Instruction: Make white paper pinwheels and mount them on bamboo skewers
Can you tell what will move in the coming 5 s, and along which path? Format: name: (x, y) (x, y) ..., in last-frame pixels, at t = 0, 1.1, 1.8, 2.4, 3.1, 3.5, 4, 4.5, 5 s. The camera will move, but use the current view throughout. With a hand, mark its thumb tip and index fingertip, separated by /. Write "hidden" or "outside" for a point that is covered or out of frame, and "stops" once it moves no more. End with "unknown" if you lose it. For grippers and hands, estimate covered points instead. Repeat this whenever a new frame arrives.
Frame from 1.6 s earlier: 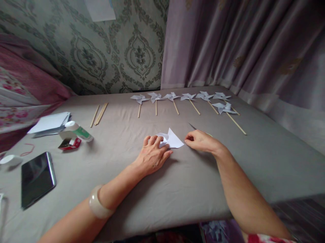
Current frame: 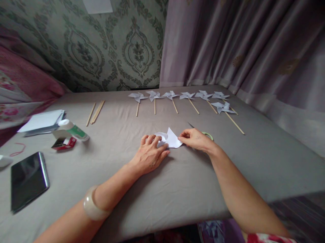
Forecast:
right hand: (179, 138)/(179, 141) (176, 139)/(172, 140) (169, 139)/(166, 136) (169, 139)/(166, 136) (167, 139)/(166, 137) (167, 140)/(165, 137) (167, 139)/(165, 137) (168, 139)/(165, 137) (169, 139)/(167, 133)

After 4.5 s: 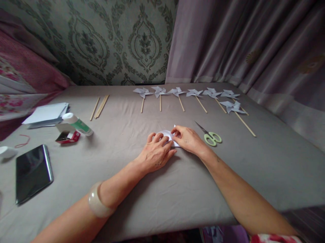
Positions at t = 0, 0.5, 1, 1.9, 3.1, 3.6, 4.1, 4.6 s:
left hand: (176, 152)/(174, 146) (176, 149)/(174, 144) (176, 148)/(173, 143) (177, 151)/(171, 146) (176, 151)/(172, 144) (175, 151)/(172, 144) (164, 132)/(163, 130) (170, 142)/(170, 138)
right hand: (174, 137)/(171, 135) (175, 137)/(173, 131) (181, 137)/(174, 138) (187, 131)/(183, 128) (174, 141)/(172, 137) (174, 140)/(172, 134) (175, 135)/(175, 131) (171, 140)/(172, 135)

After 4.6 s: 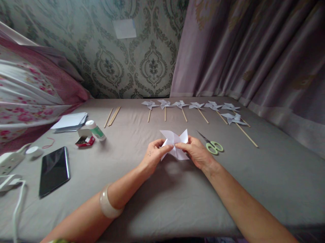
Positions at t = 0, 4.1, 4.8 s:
white paper pinwheel without a stick: (174, 145) (149, 131) (154, 128)
left hand: (174, 146)/(174, 144) (148, 131)/(148, 131) unknown

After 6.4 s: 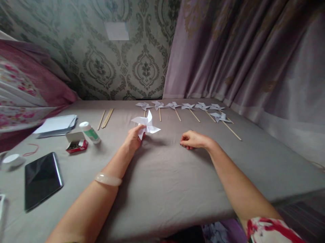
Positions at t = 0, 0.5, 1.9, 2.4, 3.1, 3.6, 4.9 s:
white paper pinwheel without a stick: (147, 126) (149, 126) (150, 126) (156, 124) (173, 132) (176, 132) (177, 133)
left hand: (146, 126)/(144, 125) (149, 127)/(147, 126) (150, 127)/(148, 126) (156, 126)/(154, 127) (173, 133)/(173, 136) (176, 134)/(177, 136) (176, 134)/(178, 136)
right hand: (181, 145)/(183, 146) (187, 137)/(185, 139) (186, 137)/(185, 139) (185, 141)/(184, 143) (179, 135)/(177, 135) stops

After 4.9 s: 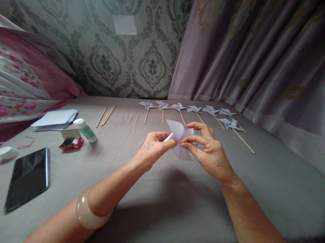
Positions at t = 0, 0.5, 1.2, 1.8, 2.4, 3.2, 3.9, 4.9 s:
white paper pinwheel without a stick: (179, 140) (180, 141) (179, 140) (180, 141) (180, 142) (182, 142) (176, 139) (172, 137)
left hand: (178, 143)/(180, 145) (178, 144)/(179, 147) (178, 144)/(180, 144) (180, 146)/(181, 145) (181, 145)/(180, 144) (183, 143)/(182, 143) (175, 141)/(175, 141) (171, 137)/(168, 138)
right hand: (183, 143)/(181, 144) (182, 143)/(181, 144) (182, 142)/(183, 140) (181, 144)/(185, 138) (181, 144)/(180, 142) (183, 143)/(181, 140) (178, 143)/(176, 141) (190, 137)/(189, 138)

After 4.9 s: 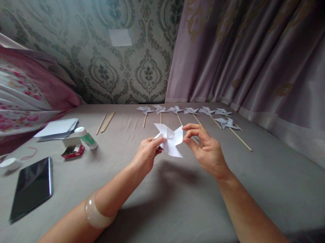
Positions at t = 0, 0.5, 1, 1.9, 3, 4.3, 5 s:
white paper pinwheel without a stick: (169, 140) (166, 140) (172, 143) (177, 145) (177, 144) (162, 140) (161, 139)
small metal thumbtack: hidden hidden (185, 164) hidden hidden hidden (172, 156)
left hand: (167, 140)/(166, 141) (165, 140)/(163, 140) (171, 143)/(169, 144) (176, 145)/(175, 148) (178, 148)/(177, 148) (161, 141)/(160, 142) (160, 140)/(159, 140)
right hand: (184, 138)/(184, 140) (184, 159)/(182, 161) (180, 145)/(177, 145) (180, 144)/(181, 146) (181, 145)/(181, 148) (188, 165)/(184, 167) (173, 162)/(171, 159)

